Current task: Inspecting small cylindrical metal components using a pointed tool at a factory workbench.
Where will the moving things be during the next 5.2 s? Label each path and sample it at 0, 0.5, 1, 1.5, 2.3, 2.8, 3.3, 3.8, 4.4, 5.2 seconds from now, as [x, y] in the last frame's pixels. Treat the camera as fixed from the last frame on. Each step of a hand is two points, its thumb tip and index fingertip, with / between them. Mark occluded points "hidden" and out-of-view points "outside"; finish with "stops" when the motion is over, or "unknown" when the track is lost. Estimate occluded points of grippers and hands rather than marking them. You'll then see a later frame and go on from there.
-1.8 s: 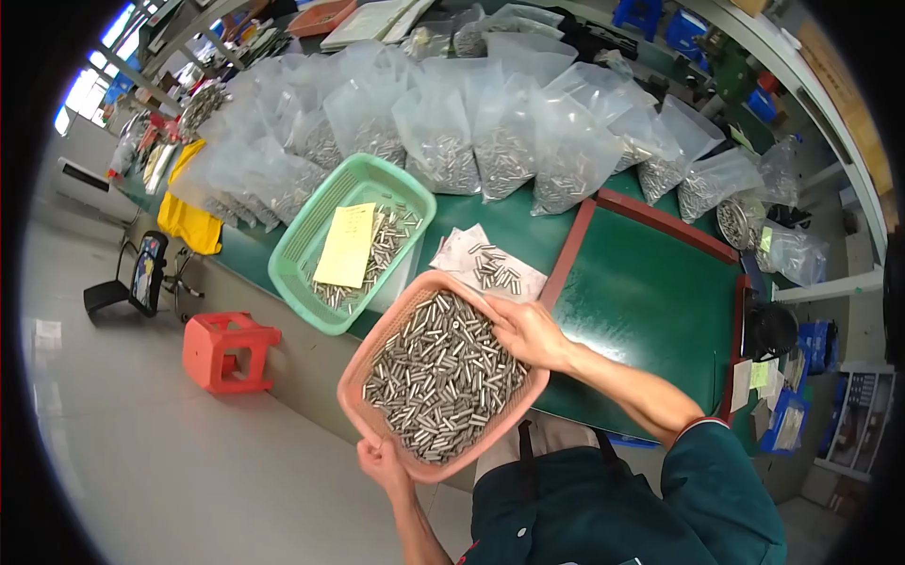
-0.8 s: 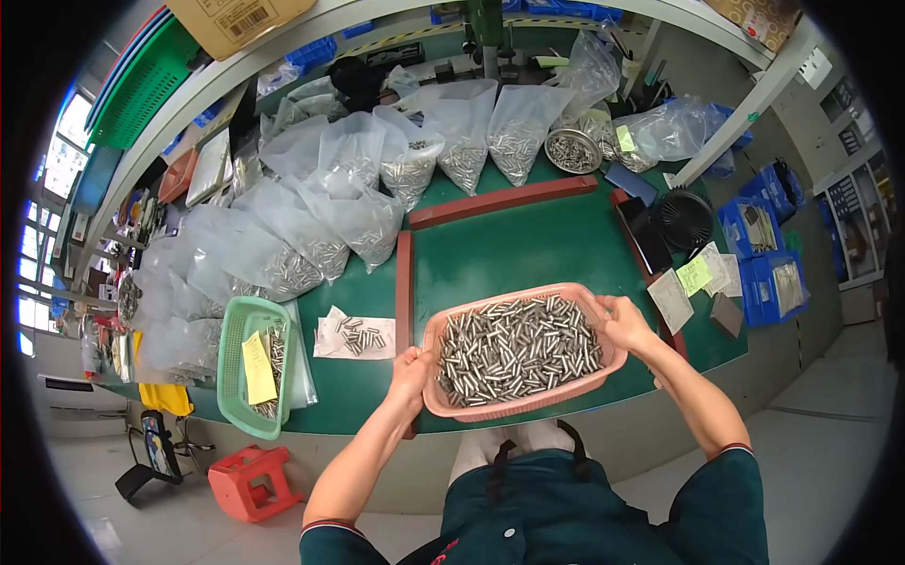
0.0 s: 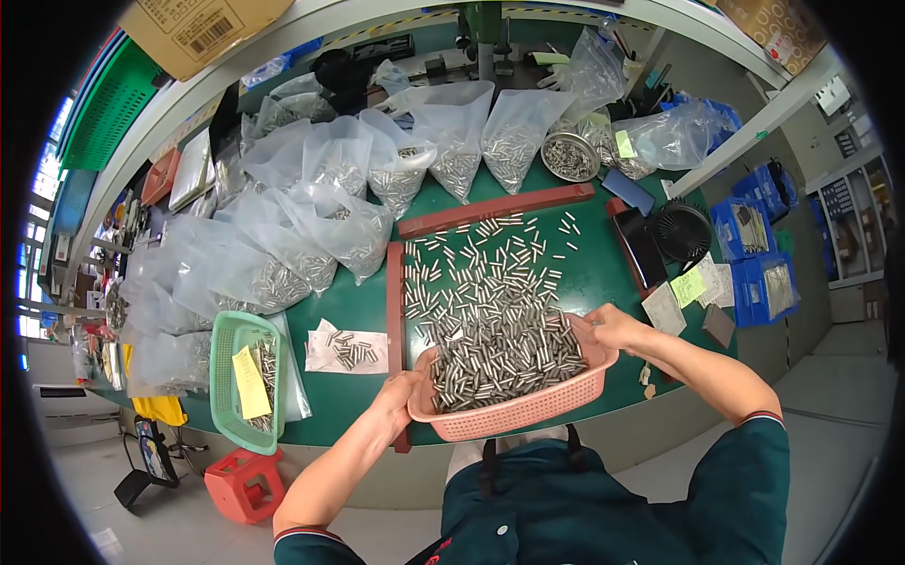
pink plastic basket: [509, 376] [502, 388] [504, 383] [514, 384] [532, 409] [431, 439] [369, 525] [379, 481] [370, 469] [370, 472]
stained white cloth: [346, 350] [346, 350] [346, 350] [346, 350] [346, 350] [346, 350] [346, 350] [351, 342] [354, 384] [356, 433]
large heap of metal cylinders: [498, 332] [491, 327] [485, 318] [488, 309] stops
left hand: [421, 378]/[436, 365] [412, 383]/[426, 378] [411, 368]/[427, 358] [411, 379]/[426, 373] [433, 420]/[436, 423] [382, 500]/[377, 507] outside [399, 526]/[393, 513] [389, 504]/[380, 489] [392, 506]/[378, 491]
right hand: [588, 337]/[581, 329] [580, 341]/[592, 347] [593, 335]/[587, 333] [594, 330]/[584, 324] [613, 360]/[605, 341] [514, 381]/[514, 357] [359, 374]/[357, 361] [332, 350]/[332, 327] [337, 394]/[339, 385] [363, 429]/[351, 425]

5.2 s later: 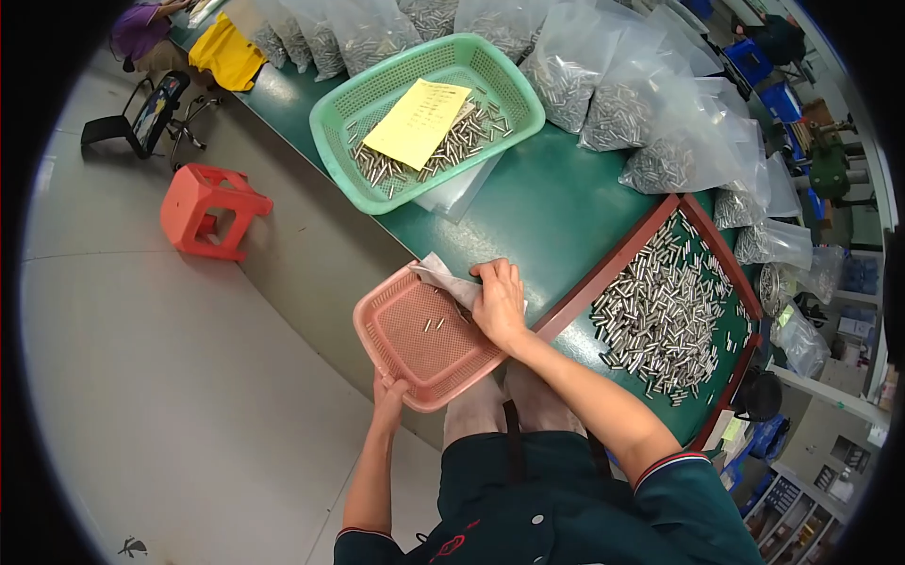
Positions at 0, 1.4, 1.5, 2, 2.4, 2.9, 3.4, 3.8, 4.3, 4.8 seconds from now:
pink plastic basket: [428, 336] [403, 357] [454, 321] [552, 236] stops
stained white cloth: [461, 287] [615, 407] [608, 408] [606, 421] [615, 409] [586, 415] [577, 411] [581, 406] [610, 401] [615, 402]
left hand: [401, 385]/[391, 354] [329, 439]/[322, 402] [366, 409]/[359, 368] [474, 306]/[469, 278] [541, 410]/[545, 394] [575, 432]/[605, 421] [557, 428]/[591, 415] [561, 423]/[594, 412] [582, 424]/[618, 411] [584, 425]/[623, 414]
right hand: [480, 291]/[473, 276] [636, 415]/[634, 410] [626, 416]/[627, 412] [621, 431]/[619, 426] [626, 423]/[636, 414] [540, 397]/[539, 390] [549, 355]/[550, 344] [541, 397]/[544, 382] [651, 472]/[652, 465] [683, 449]/[693, 450]

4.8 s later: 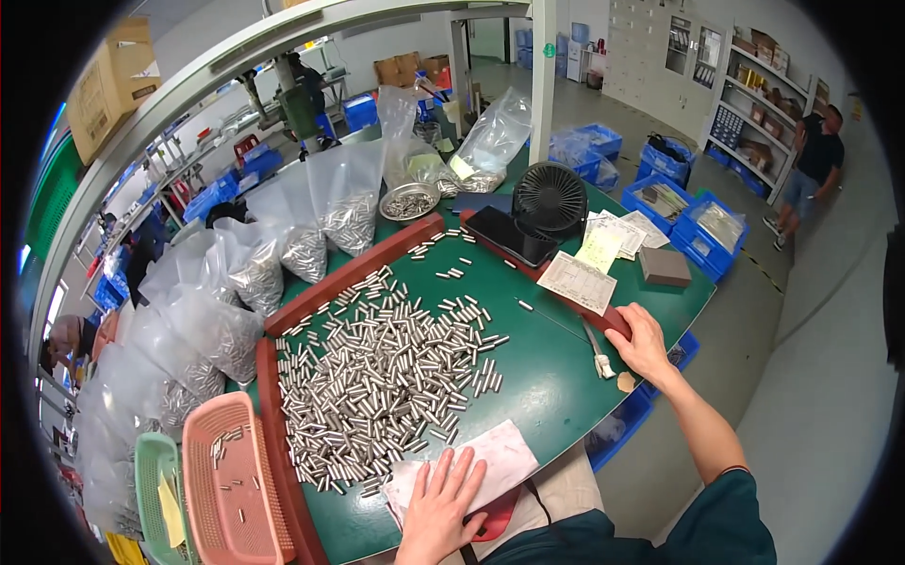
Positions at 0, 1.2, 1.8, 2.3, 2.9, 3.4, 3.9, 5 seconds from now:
white paper slip: [577, 282] [577, 282] [552, 268] [419, 253] [416, 267] stops
left hand: [484, 519]/[480, 467] [478, 518]/[475, 461] [475, 511]/[477, 457] [473, 509]/[483, 450] [486, 520]/[458, 461] [371, 556]/[352, 488] outside/[324, 510] [367, 504]/[363, 499]
right hand: [606, 335]/[613, 316] [603, 329]/[609, 308] [576, 261]/[576, 260] [436, 237]/[438, 215] [506, 483]/[488, 470] [507, 483]/[487, 469] [507, 477]/[487, 465] [416, 477]/[415, 473]

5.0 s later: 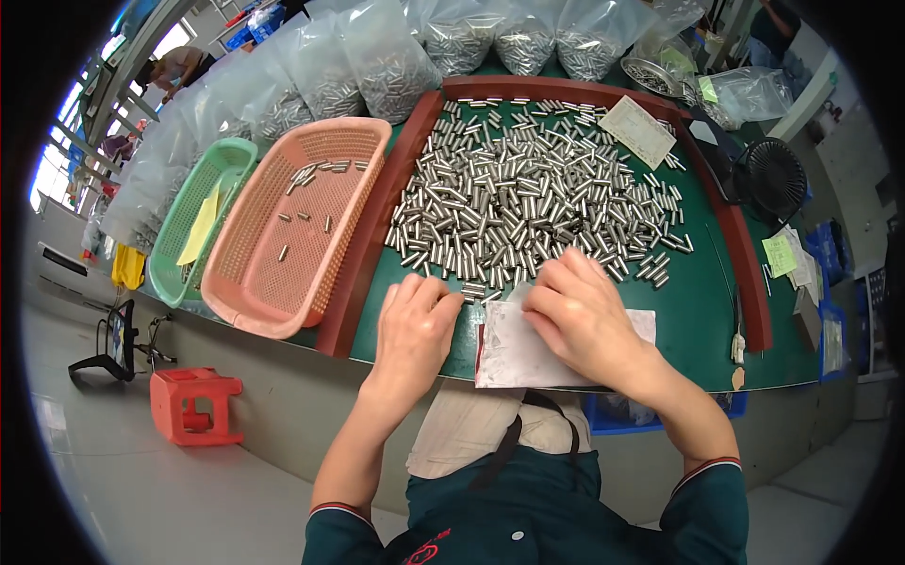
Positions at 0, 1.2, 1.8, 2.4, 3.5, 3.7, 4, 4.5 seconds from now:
few small metal cylinders: [471, 295] [466, 296] [469, 295] [473, 291] [527, 289] [528, 269] [534, 282] [527, 276]
left hand: [451, 314]/[452, 305] [452, 311]/[450, 299] [454, 309]/[459, 287] [458, 307]/[463, 292] [500, 301]/[503, 287] [516, 282]/[517, 263] [522, 291]/[524, 276] [517, 285]/[521, 271]
right hand: [533, 317]/[538, 312] [520, 295]/[516, 287] [554, 299]/[543, 278] [552, 299]/[543, 279] [559, 304]/[549, 289] [541, 286]/[534, 264] [541, 291]/[538, 273] [547, 282]/[547, 270]

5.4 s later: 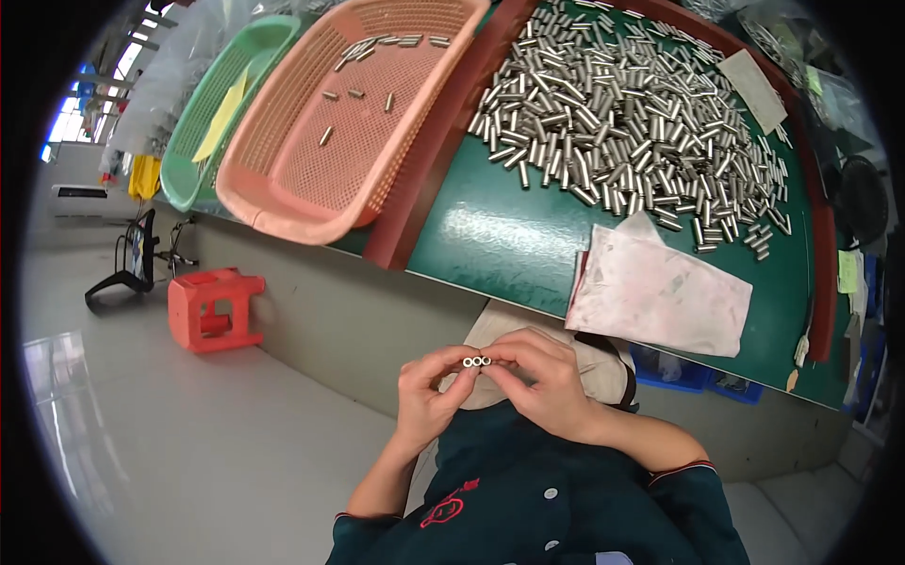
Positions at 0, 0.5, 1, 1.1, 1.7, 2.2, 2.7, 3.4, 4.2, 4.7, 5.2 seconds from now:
few small metal cylinders: [477, 362] [461, 348] [461, 345] [459, 345] [442, 351] [443, 352] [439, 353] [675, 299] [691, 133] [669, 124] [676, 132]
left hand: [472, 372]/[474, 357] [454, 356]/[454, 344] [453, 353]/[453, 343] [451, 353]/[451, 342] [438, 361]/[436, 346] [438, 362]/[438, 346] [437, 361]/[441, 347] [657, 305]/[667, 290] [691, 136]/[690, 140] [670, 126]/[668, 126] [673, 134]/[674, 134]
right hand: [489, 369]/[488, 357] [467, 351]/[462, 338] [467, 350]/[460, 337] [465, 349]/[458, 337] [448, 355]/[440, 343] [448, 356]/[440, 344] [445, 360]/[440, 345] [678, 319]/[699, 288] [786, 268]/[788, 261] [787, 260]/[790, 247] [790, 254]/[791, 243]

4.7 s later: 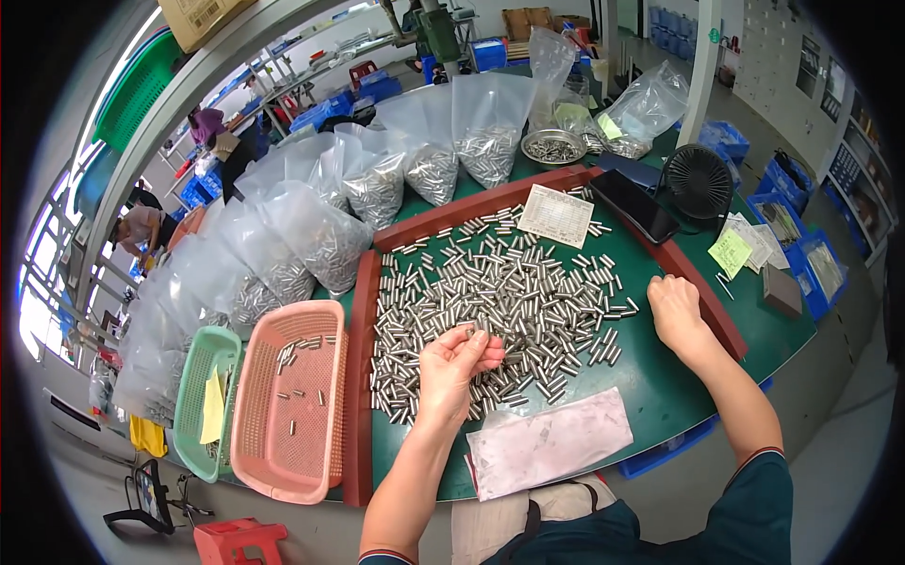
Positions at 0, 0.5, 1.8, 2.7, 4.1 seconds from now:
thin black pointed tool: hidden hidden [655, 302] [412, 546] outside
few small metal cylinders: [481, 329] [485, 334] [472, 442] [403, 521] hidden
left hand: [479, 333]/[483, 328] [481, 339]/[486, 334] [468, 451]/[470, 435] [405, 528]/[404, 517] unknown
right hand: [664, 307]/[659, 296] [662, 301]/[658, 292] [657, 291]/[654, 287] [431, 543]/[428, 540] [395, 554]/[394, 554]

